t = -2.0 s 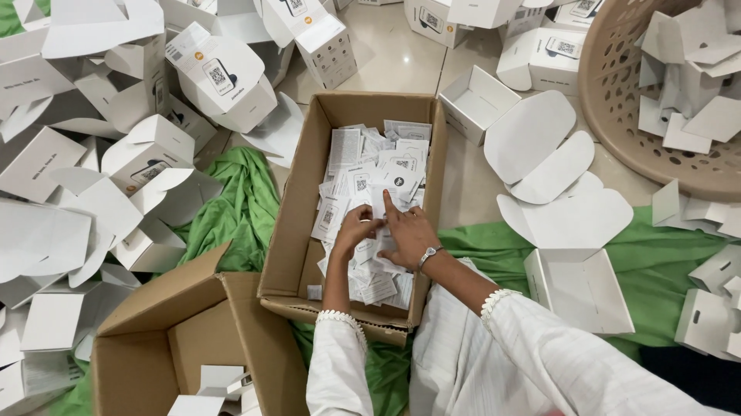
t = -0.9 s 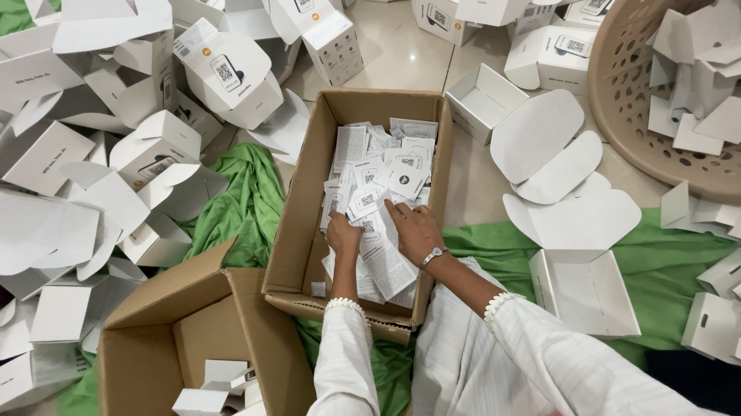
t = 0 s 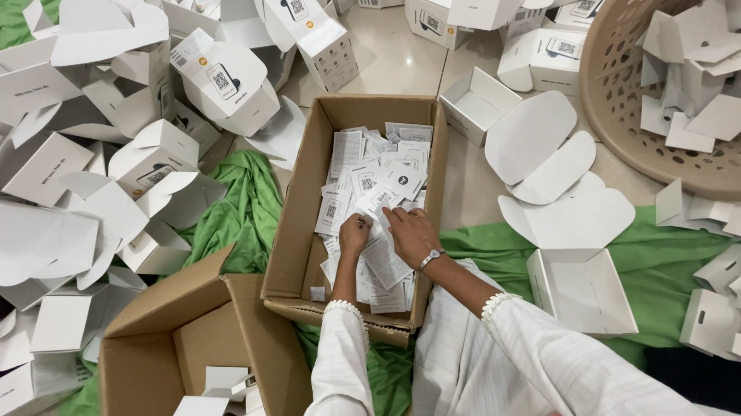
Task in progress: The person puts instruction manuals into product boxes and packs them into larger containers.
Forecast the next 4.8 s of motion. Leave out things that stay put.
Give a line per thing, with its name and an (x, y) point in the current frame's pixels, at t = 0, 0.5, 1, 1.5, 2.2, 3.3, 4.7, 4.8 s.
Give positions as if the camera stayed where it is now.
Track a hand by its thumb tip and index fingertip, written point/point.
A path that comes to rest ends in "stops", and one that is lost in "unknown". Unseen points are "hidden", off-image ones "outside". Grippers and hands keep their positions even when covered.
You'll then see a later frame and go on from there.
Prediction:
white product box: (579, 278) (579, 278) (579, 278) (579, 278) (579, 278) (579, 278) (568, 292) (568, 292)
bunch of white instruction leaflets: hidden (335, 205) (340, 209) (349, 199) (372, 245) (393, 250) (539, 278) (531, 274)
left hand: (372, 224)/(369, 223) (326, 214)/(320, 206) (380, 200)/(353, 197) (337, 210)/(331, 210) (363, 241)/(355, 233) (360, 267)/(350, 262) (533, 267)/(525, 267) (519, 263)/(511, 262)
right hand: (391, 229)/(385, 210) (401, 230)/(384, 208) (407, 229)/(384, 214) (406, 231)/(380, 206) (388, 303)/(363, 280) (405, 246)/(408, 234) (557, 281)/(574, 263) (546, 279)/(565, 256)

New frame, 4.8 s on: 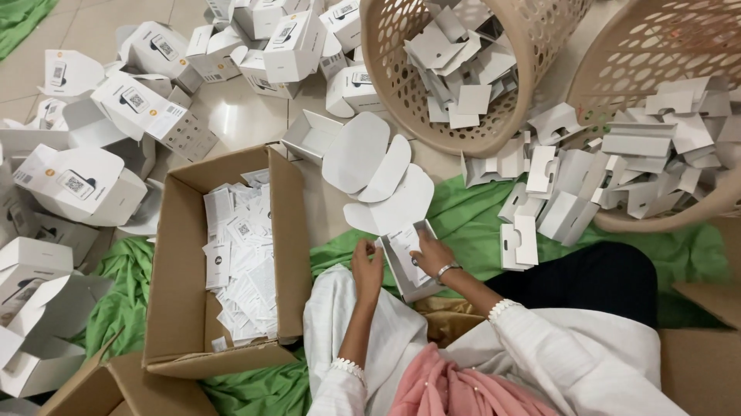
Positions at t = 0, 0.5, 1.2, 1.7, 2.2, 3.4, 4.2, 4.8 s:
bunch of white instruction leaflets: (411, 254) (425, 267) (426, 274) stops
folded white cardboard insert: (519, 244) (519, 244) (461, 222) (421, 247) (415, 251) stops
white cardboard insert with round hole: (469, 105) (469, 105) (469, 105) (469, 105) (469, 105) (469, 105) (469, 105) (425, 204)
left hand: (380, 247)/(375, 248) (418, 248)/(410, 239) (453, 235)/(431, 216) (401, 244)/(402, 226) (407, 247)/(402, 234) (433, 173)/(432, 171) (431, 149)/(429, 152) (395, 215)/(392, 212)
right hand: (412, 252)/(420, 230) (468, 235)/(475, 209) (480, 228)/(488, 211) (440, 262)/(433, 236) (431, 274)/(425, 269) (463, 224)/(467, 196) (461, 224)/(459, 217) (439, 227)/(454, 191)

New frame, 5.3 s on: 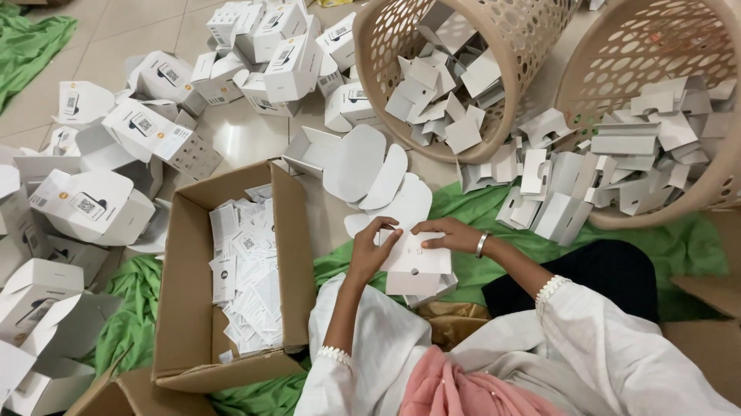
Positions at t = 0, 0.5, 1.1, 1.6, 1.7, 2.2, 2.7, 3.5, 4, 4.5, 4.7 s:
white product box: (411, 268) (411, 268) (411, 268) (411, 268) (411, 268) (406, 262) (410, 264) (409, 269) (420, 261) (402, 249) (402, 251)
white cardboard insert with round hole: (418, 261) (417, 261) (412, 262) (410, 263) (410, 262) (403, 260) (397, 256) (394, 250) (399, 258) stops
left hand: (397, 230)/(388, 220) (388, 224)/(382, 230) (389, 238)/(382, 240) (392, 240)/(386, 241) (390, 241)/(386, 242) (380, 246)/(372, 247) (379, 247)/(381, 247) (392, 254)/(384, 253) (394, 246)/(387, 238) (363, 228)/(355, 223) (355, 235)/(348, 226)
right hand: (421, 244)/(412, 231) (417, 222)/(406, 223) (412, 232)/(404, 231) (416, 237)/(406, 231) (412, 238)/(406, 230) (414, 285)/(406, 253) (419, 279)/(401, 250) (423, 270)/(411, 258) (444, 252)/(449, 239) (471, 203)/(447, 211) (440, 211)/(426, 222)

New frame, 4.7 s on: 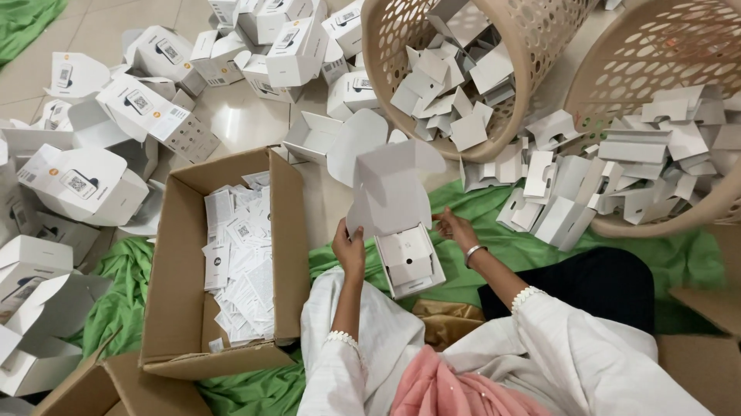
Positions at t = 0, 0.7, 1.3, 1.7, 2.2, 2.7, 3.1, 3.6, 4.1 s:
white product box: (408, 248) (416, 262) (420, 276) (419, 274) (430, 248) (425, 244) (426, 244) (423, 241) (423, 237)
left hand: (360, 229)/(354, 220) (385, 258)/(383, 227) (400, 257)/(382, 243) (396, 258)/(391, 256) (408, 240)/(399, 239) (404, 239)/(402, 233) (404, 233)/(400, 226) (399, 225)/(399, 216) (406, 236)/(398, 213)
right hand: (448, 208)/(433, 219) (439, 233)/(430, 222) (440, 244)/(437, 240) (437, 263)/(440, 267) (448, 244)/(445, 243) (437, 233)/(442, 226) (440, 227)/(436, 222) (439, 218)/(434, 213) (433, 226)/(448, 210)

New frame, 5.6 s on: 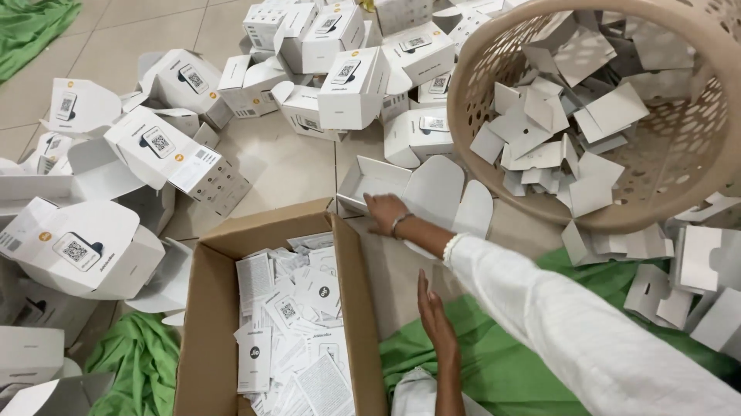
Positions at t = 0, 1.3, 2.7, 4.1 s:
white product box: (391, 191) (535, 331) stops
bunch of white instruction leaflets: hidden (250, 379) (256, 327) (273, 306)
left hand: (431, 290)/(420, 271) (341, 334)/(344, 333) (258, 330)/(251, 330) (260, 307)/(267, 303)
right hand: (369, 225)/(366, 190) (457, 343)/(439, 350) (301, 271)/(294, 268) (291, 303)/(288, 294)

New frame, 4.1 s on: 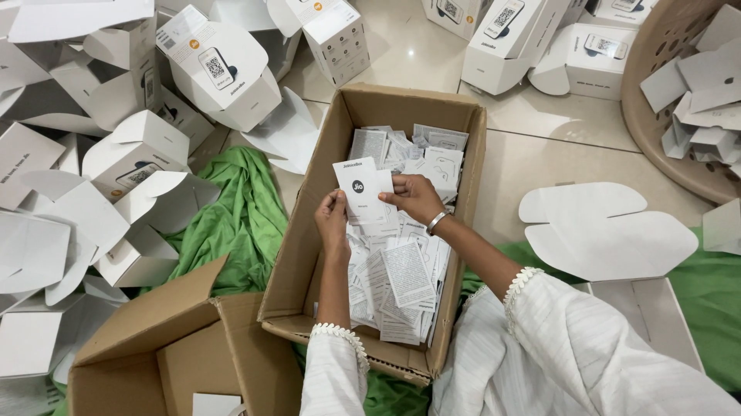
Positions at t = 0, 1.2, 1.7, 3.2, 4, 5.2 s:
bunch of white instruction leaflets: (365, 192) (356, 190) (361, 192) (392, 169) (568, 284) (582, 303)
left hand: (341, 191)/(347, 191) (327, 198)/(337, 198) (331, 193)/(342, 192) (346, 237)/(336, 230) (426, 241)/(416, 241) outside
right hand: (378, 196)/(376, 188) (388, 190)/(383, 183) (385, 190)/(381, 181) (399, 171)/(403, 164) (576, 286)/(581, 282) (715, 322)/(717, 311)

